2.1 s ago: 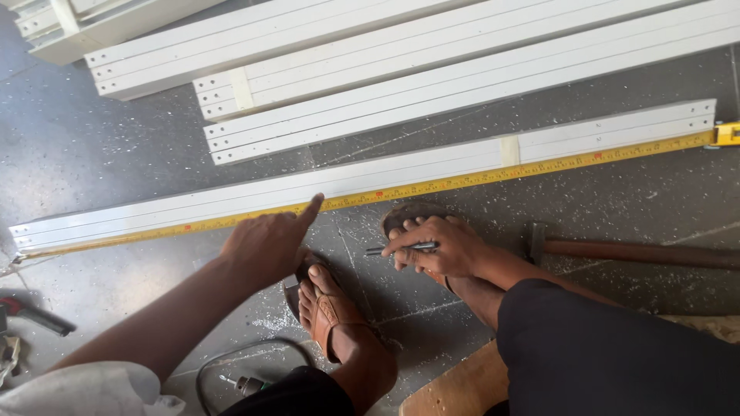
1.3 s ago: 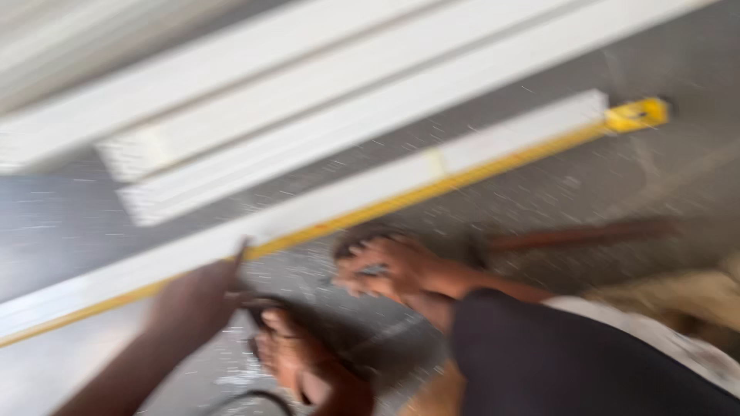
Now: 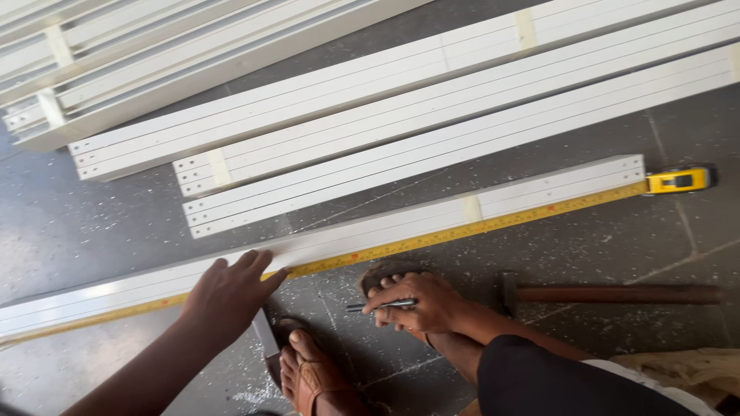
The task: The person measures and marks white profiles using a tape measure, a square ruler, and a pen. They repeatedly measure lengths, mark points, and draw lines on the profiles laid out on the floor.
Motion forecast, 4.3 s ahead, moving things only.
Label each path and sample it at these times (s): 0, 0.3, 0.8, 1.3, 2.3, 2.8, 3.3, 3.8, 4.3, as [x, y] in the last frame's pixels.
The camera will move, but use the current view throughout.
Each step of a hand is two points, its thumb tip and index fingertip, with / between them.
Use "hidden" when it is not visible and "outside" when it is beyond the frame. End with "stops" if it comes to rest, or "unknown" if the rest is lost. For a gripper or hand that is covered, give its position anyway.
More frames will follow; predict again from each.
yellow tape measure: [382, 251] [384, 250] [386, 249] [374, 252] [383, 249] [384, 249] [368, 252] [355, 256] [360, 254]
left hand: [253, 295]/[289, 265] [253, 296]/[288, 266] [252, 294]/[289, 264] [262, 294]/[284, 268] [257, 298]/[293, 261] [257, 294]/[290, 262] [270, 293]/[296, 260] stops

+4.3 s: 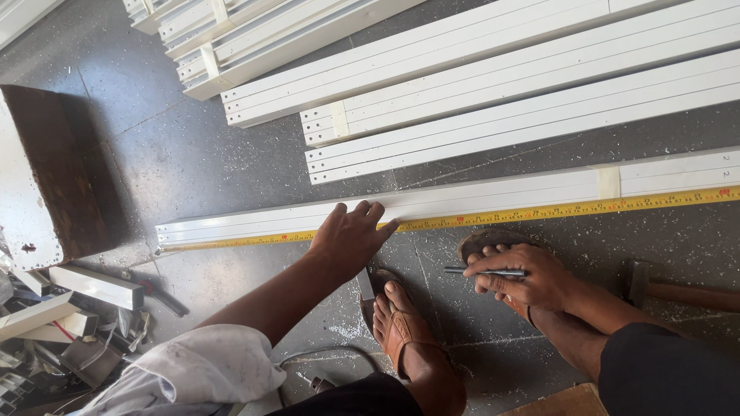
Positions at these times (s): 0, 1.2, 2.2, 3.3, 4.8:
yellow tape measure: [462, 220] [457, 221] [434, 221] [393, 224] [426, 224]
black and silver pen: [487, 272] [484, 272] [486, 280] [434, 213] [479, 262]
black pen cap: hidden hidden [437, 286] hidden [409, 277]
left hand: [370, 242]/[393, 219] [373, 240]/[399, 217] [424, 291]/[422, 291] [360, 277]/[354, 282] [407, 286]/[397, 290]
right hand: [481, 281]/[465, 273] [477, 282]/[465, 276] [463, 285]/[472, 298] [413, 221]/[415, 219] [464, 269]/[459, 265]

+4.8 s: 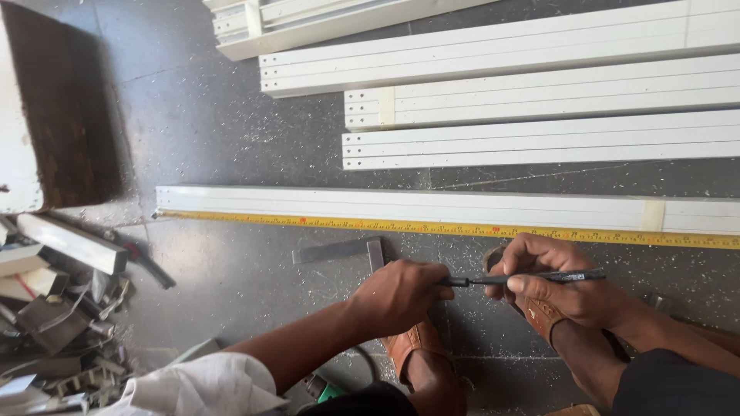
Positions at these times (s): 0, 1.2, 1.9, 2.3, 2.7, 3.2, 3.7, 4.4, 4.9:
yellow tape measure: [457, 229] [457, 229] [479, 227] [487, 218] [482, 260] [545, 254] [589, 269] [551, 240] [554, 228]
black and silver pen: [538, 277] [486, 287] [498, 305] stops
left hand: [452, 291]/[438, 294] [455, 331]/[432, 306] [316, 214]/[311, 229] [308, 191]/[311, 194] [456, 215]/[461, 237] [452, 283]/[434, 299] [430, 271]/[412, 273] [431, 237]/[424, 235] [387, 222]/[385, 216]
right hand: [516, 282]/[509, 277] [466, 299]/[477, 299] [495, 279]/[510, 260] [495, 283]/[506, 252] [501, 293]/[504, 269] [676, 222]/[670, 216] outside [498, 291]/[500, 262] [498, 285]/[512, 264]

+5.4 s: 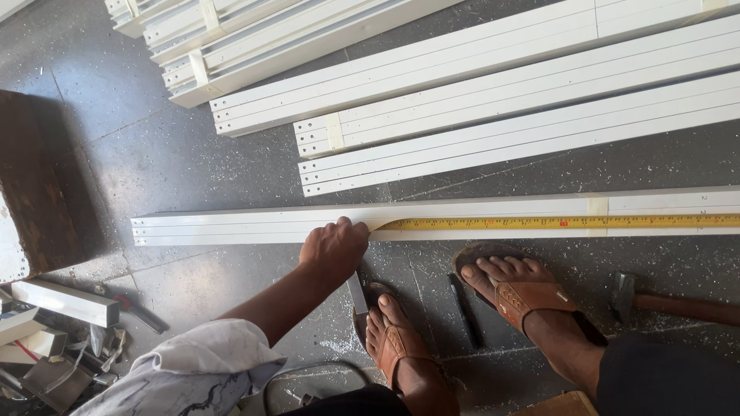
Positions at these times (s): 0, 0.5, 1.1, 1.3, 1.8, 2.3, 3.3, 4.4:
yellow tape measure: [509, 223] [513, 249] [417, 313] [369, 324] [320, 346] [299, 345] stops
black and silver pen: [466, 311] [466, 311] [466, 311] [466, 311] [466, 311] [431, 322] [503, 309] [478, 201]
black pen cap: hidden hidden hidden hidden hidden hidden [427, 356] [475, 341]
dark metal square ruler: [357, 296] [357, 296] [357, 296] [357, 296] [357, 296] [357, 296] [357, 296] [301, 249]
left hand: [356, 238]/[351, 239] [377, 258]/[366, 260] [405, 322]/[396, 307] [382, 321]/[379, 311] [320, 321]/[306, 330] [423, 348]/[419, 331] [427, 358]/[434, 346] [362, 273]/[364, 271]
right hand: [476, 288]/[490, 266] [478, 288]/[491, 268] [475, 309]/[472, 302] [483, 305]/[466, 287] [479, 306]/[466, 292] [449, 322]/[452, 310] [493, 296]/[493, 275] [475, 233]/[461, 197]

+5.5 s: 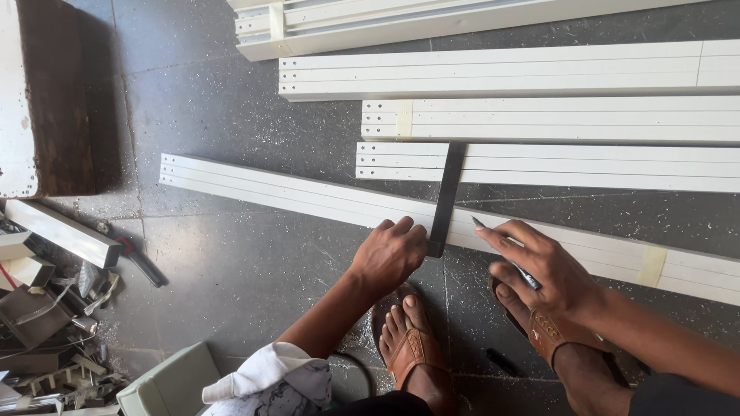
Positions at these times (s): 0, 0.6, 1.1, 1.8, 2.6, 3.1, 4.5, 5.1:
black and silver pen: [509, 254] [481, 248] [489, 290] [477, 247] [488, 248] [482, 248] [475, 272] [496, 272]
left hand: [417, 250]/[409, 255] [417, 250]/[408, 255] [417, 249]/[408, 254] [417, 250]/[406, 257] [420, 249]/[414, 252] [420, 241]/[434, 227] [422, 241]/[436, 232] [410, 254]/[412, 240]
right hand: [490, 271]/[479, 235] [471, 253]/[469, 226] [464, 283]/[461, 269] [470, 252]/[467, 226] [477, 249]/[473, 220] [472, 254]/[470, 227] [460, 260]/[454, 244] [475, 276]/[468, 257]

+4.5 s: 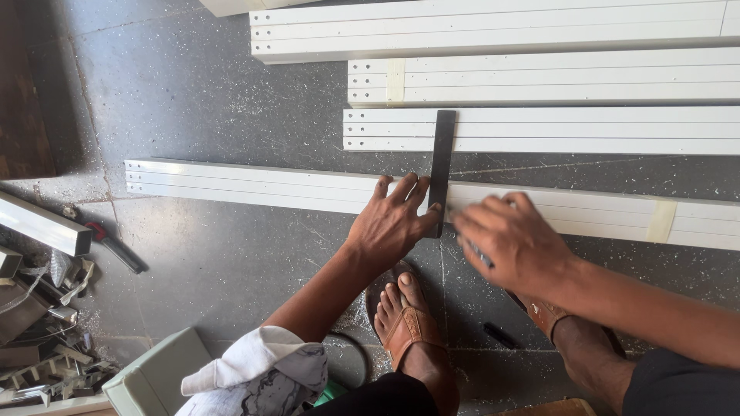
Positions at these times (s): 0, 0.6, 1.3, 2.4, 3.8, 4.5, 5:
black and silver pen: [478, 252] [501, 251] [554, 285] [541, 307] [470, 287] stops
black pen cap: [499, 335] [499, 335] hidden [499, 319] hidden hidden hidden
dark metal square ruler: [441, 179] [433, 194] [363, 244] [363, 244] [363, 244] [363, 244] hidden
taped bundle of white profiles: [449, 202] [449, 202] [449, 202] [449, 202] [451, 204] [479, 161] [504, 183]
taped bundle of white profiles: [543, 129] [543, 129] [543, 129] [543, 129] [543, 129] outside outside
taped bundle of white profiles: [543, 77] [543, 77] [543, 77] [543, 77] [543, 77] [543, 77] [516, 135]
left hand: [419, 220]/[434, 210] [407, 234]/[408, 219] [478, 348]/[491, 341] [481, 320]/[496, 311] [302, 284]/[260, 246] [359, 218]/[334, 172] [400, 240]/[359, 187]
right hand: [461, 240]/[454, 222] [479, 257]/[469, 237] [532, 290]/[518, 274] [518, 322]/[529, 312] [517, 234]/[528, 183] [632, 182]/[675, 107] [616, 194]/[632, 104]

